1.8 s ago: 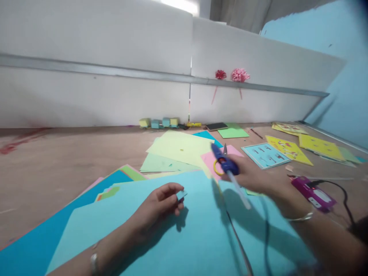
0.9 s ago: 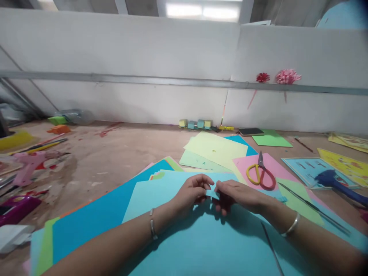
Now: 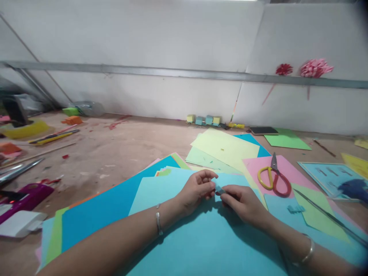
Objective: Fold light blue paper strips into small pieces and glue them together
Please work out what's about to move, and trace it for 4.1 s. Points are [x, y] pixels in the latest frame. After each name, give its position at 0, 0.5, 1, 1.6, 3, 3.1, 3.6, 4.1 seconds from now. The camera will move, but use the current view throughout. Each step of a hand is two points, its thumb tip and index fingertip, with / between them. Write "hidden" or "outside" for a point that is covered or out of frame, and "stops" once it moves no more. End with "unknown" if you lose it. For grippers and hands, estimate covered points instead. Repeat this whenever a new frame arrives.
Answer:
small folded light blue paper strip: [218, 189] [221, 193] [217, 193] [218, 194] [223, 194] [223, 195] [224, 193] [224, 191]
left hand: [221, 186]/[217, 179] [222, 186]/[218, 178] [221, 183]/[216, 176] [223, 193]/[217, 182] [225, 207]/[218, 189] [224, 210]/[218, 191] [227, 202]/[219, 189] [227, 197]/[222, 188]
right hand: [222, 194]/[228, 209] [220, 200]/[220, 203] [230, 197]/[218, 198] [228, 195]/[221, 198] [222, 203]/[226, 190] [222, 206]/[227, 192] [228, 193]/[224, 183] [234, 191]/[227, 194]

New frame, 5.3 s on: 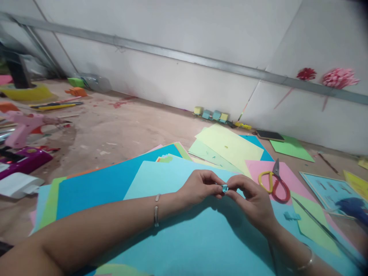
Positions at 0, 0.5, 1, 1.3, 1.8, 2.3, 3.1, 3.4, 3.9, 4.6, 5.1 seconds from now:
left hand: [229, 192]/[224, 187] [228, 195]/[226, 190] [228, 187]/[221, 184] [229, 188]/[224, 185] [224, 183]/[218, 177] [227, 181]/[221, 183] [229, 193]/[225, 191] [230, 188]/[222, 186] [229, 182]/[221, 185] [231, 186]/[223, 192] [230, 195]/[222, 197]

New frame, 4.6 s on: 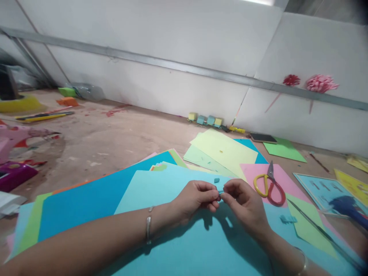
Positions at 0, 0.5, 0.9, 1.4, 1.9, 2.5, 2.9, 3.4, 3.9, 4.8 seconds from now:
small folded light blue paper strip: [220, 194] [220, 200] [221, 203] [218, 191] [218, 191] [218, 191] [218, 190] [216, 193] [215, 193] [227, 183]
left hand: [225, 193]/[218, 199] [224, 201]/[218, 204] [228, 213]/[219, 206] [224, 198]/[217, 195] [223, 195]/[216, 191] [218, 194]/[217, 187] [218, 195]/[219, 192] [222, 198]/[218, 195] [221, 196]/[214, 185] [220, 197]/[215, 184]
right hand: [223, 193]/[225, 192] [222, 198]/[225, 201] [223, 203]/[232, 198] [230, 184]/[228, 184] [226, 191]/[216, 186] [223, 191]/[220, 188] [222, 192]/[223, 196] [221, 195]/[222, 199] [218, 196]/[220, 198] [227, 187]/[221, 184]

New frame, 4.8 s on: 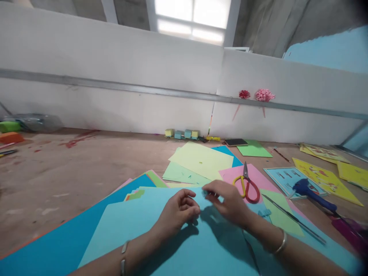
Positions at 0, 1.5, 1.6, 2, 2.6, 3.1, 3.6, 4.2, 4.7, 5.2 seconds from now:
small folded light blue paper strip: [205, 193] [218, 161] stops
left hand: [197, 210]/[193, 197] [192, 211]/[193, 195] [193, 212]/[194, 196] [205, 230]/[214, 222] [203, 234]/[215, 210] [184, 200]/[190, 185] [145, 171]/[148, 160] [142, 164]/[138, 158] [143, 164]/[139, 160] unknown

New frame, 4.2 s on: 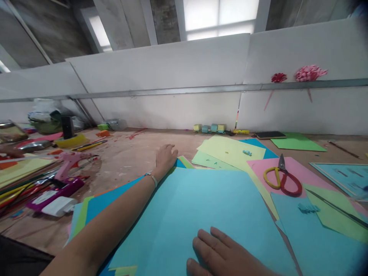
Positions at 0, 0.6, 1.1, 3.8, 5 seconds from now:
large light blue paper sheet: [204, 219] [204, 219] [202, 214] [220, 203] [216, 201]
right hand: [197, 274]/[190, 260] outside/[194, 239] [206, 248]/[204, 213] [243, 243]/[242, 255] [235, 178]/[245, 189]

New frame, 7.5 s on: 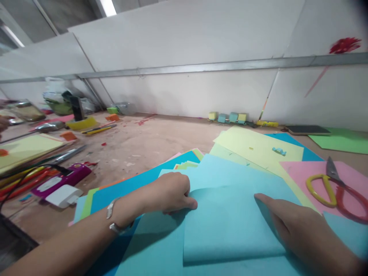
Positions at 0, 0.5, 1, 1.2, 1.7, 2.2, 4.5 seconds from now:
large light blue paper sheet: [233, 211] [233, 211] [228, 212] [227, 212] [228, 213] [231, 213] [242, 213]
left hand: [196, 204]/[174, 212] [195, 205]/[175, 199] [196, 205]/[175, 197] [195, 204]/[175, 197] [193, 203]/[182, 196] [206, 210]/[206, 207] [193, 263]/[220, 211]

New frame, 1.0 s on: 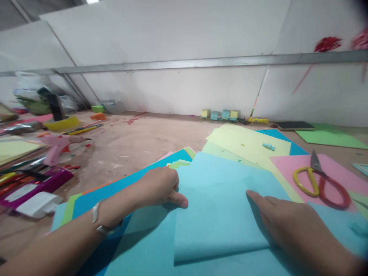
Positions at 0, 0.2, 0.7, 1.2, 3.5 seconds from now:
large light blue paper sheet: [221, 209] [221, 209] [222, 210] [225, 210] [236, 209]
left hand: [189, 204]/[168, 197] [189, 202]/[168, 197] [187, 202]/[175, 195] [200, 209]/[200, 205] [187, 262]/[214, 209]

